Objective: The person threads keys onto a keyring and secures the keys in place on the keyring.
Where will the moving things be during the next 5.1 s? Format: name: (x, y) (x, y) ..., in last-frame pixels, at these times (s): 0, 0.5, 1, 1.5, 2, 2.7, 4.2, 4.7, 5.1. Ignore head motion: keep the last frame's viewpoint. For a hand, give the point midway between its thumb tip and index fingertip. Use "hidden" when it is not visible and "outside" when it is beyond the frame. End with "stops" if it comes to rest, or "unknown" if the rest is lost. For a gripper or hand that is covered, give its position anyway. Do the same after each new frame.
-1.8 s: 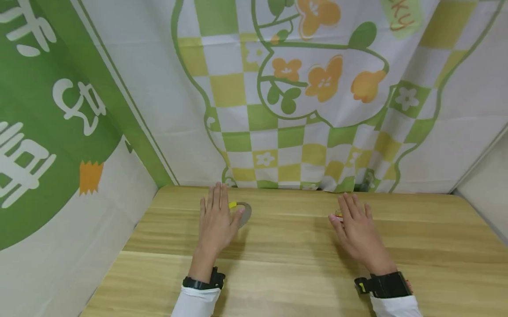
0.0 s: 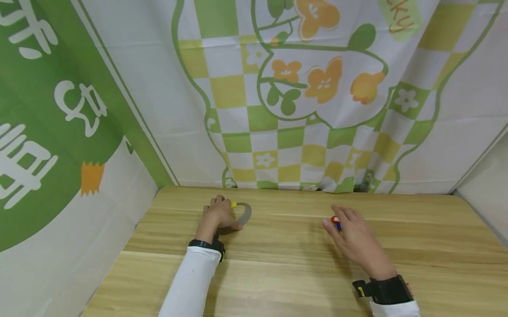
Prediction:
perforated metal keyring plate with yellow handle: (235, 216) (236, 213) (239, 213) (243, 207) (254, 206) (256, 207) stops
left hand: (231, 215) (229, 211) (232, 212) (237, 203) (250, 202) (253, 204) stops
right hand: (320, 213) (317, 213) (317, 214) (319, 212) (330, 213) (339, 213) (335, 215) (332, 209) (331, 205)

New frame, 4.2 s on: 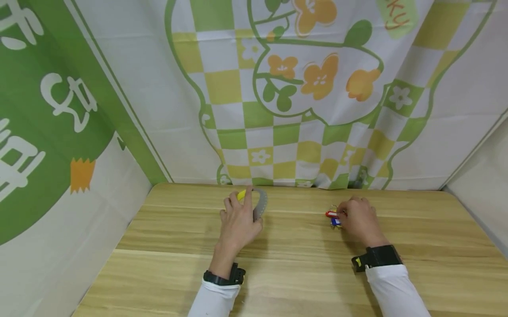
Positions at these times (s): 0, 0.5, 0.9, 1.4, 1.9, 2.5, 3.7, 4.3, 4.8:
key with red tag: (333, 214) (333, 213) (333, 213) (329, 213) (320, 213) (312, 215) (303, 215) stops
right hand: (330, 212) (327, 206) (325, 202) (321, 200) (313, 199) (303, 202) stops

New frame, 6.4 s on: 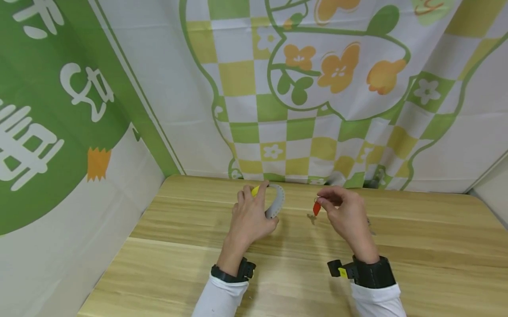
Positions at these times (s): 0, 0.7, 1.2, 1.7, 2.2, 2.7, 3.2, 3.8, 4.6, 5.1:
perforated metal keyring plate with yellow handle: (268, 202) (269, 202) (270, 202) (273, 204) (279, 207) (285, 211) stops
key with red tag: (316, 210) (314, 213) (312, 214) (309, 216) (307, 218) (307, 219) (307, 221) (306, 221) (303, 224) (303, 225)
left hand: (265, 197) (267, 198) (267, 199) (270, 201) (275, 205) (278, 210) (280, 213) stops
right hand: (310, 196) (309, 198) (306, 199) (304, 201) (303, 204) (302, 205) (302, 205) (299, 207) stops

